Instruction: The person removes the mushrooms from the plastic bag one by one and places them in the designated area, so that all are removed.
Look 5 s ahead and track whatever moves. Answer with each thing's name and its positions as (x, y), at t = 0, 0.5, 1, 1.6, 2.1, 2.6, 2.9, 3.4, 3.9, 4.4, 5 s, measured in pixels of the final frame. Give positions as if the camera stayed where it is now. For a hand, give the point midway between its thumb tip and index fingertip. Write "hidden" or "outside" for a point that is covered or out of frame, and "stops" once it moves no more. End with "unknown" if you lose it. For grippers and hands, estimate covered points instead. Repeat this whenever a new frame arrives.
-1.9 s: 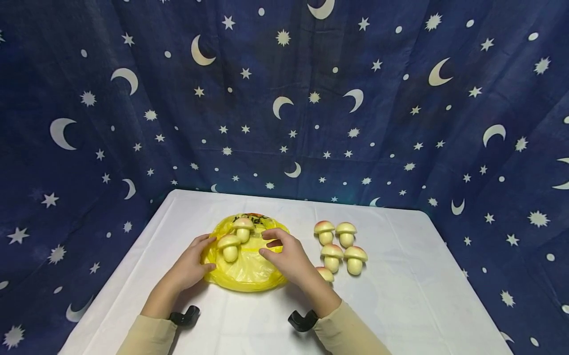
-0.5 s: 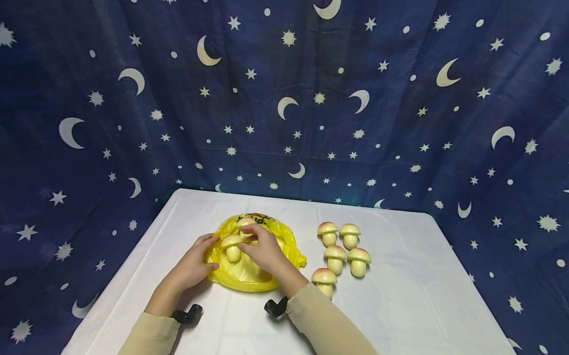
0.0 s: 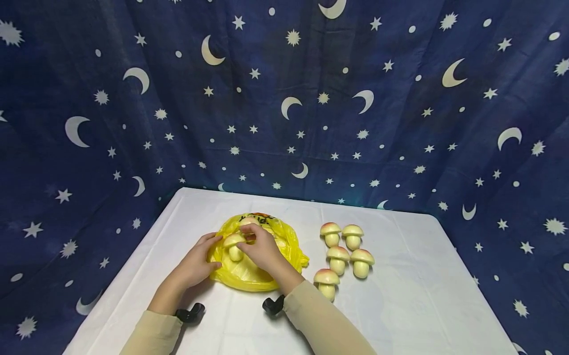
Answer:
cream mushroom with reddish cap: (235, 246) (233, 247) (231, 247) (231, 248) (230, 249) (233, 248) (236, 247) (243, 246) (254, 244) (266, 244) (286, 244)
right hand: (238, 237) (235, 239) (233, 240) (232, 241) (232, 243) (234, 242) (237, 241) (245, 239) (255, 237) (268, 237) (288, 238)

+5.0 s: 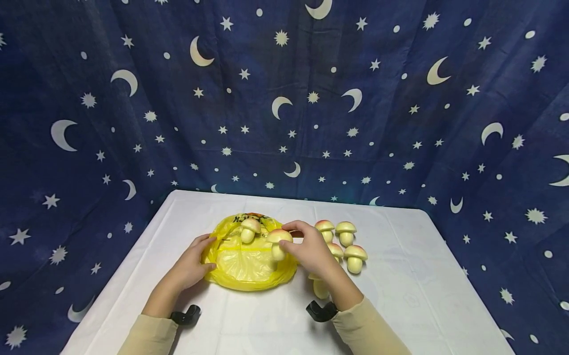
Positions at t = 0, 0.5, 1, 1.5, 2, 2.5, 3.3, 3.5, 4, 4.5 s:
cream mushroom with reddish cap: (279, 243) (296, 245) (312, 249) (329, 253) (343, 260) (349, 270) (348, 280) stops
right hand: (282, 236) (299, 240) (316, 244) (334, 249) (347, 254) (353, 265) (351, 274) stops

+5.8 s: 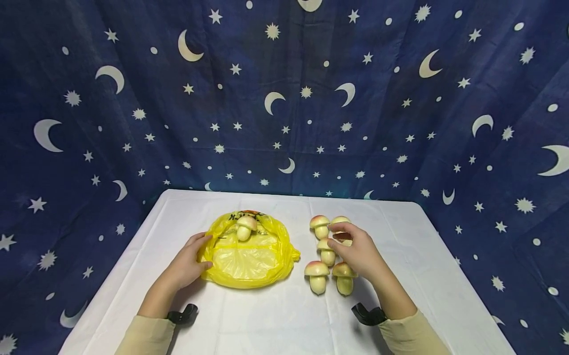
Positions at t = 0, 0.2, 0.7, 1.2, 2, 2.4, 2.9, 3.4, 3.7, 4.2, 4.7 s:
right hand: (331, 236) (320, 231) (295, 222) (277, 221) (258, 218) (254, 219) (251, 219) stops

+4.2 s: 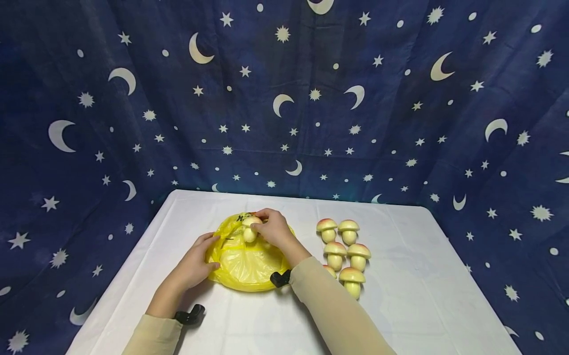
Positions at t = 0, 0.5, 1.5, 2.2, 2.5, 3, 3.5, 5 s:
cream mushroom with reddish cap: (251, 228) (253, 225) (279, 223) (304, 227) (318, 232) (340, 241) (360, 253) (378, 283)
right hand: (253, 221) (256, 219) (281, 217) (307, 222) (322, 226) (346, 235) (365, 247) (382, 278)

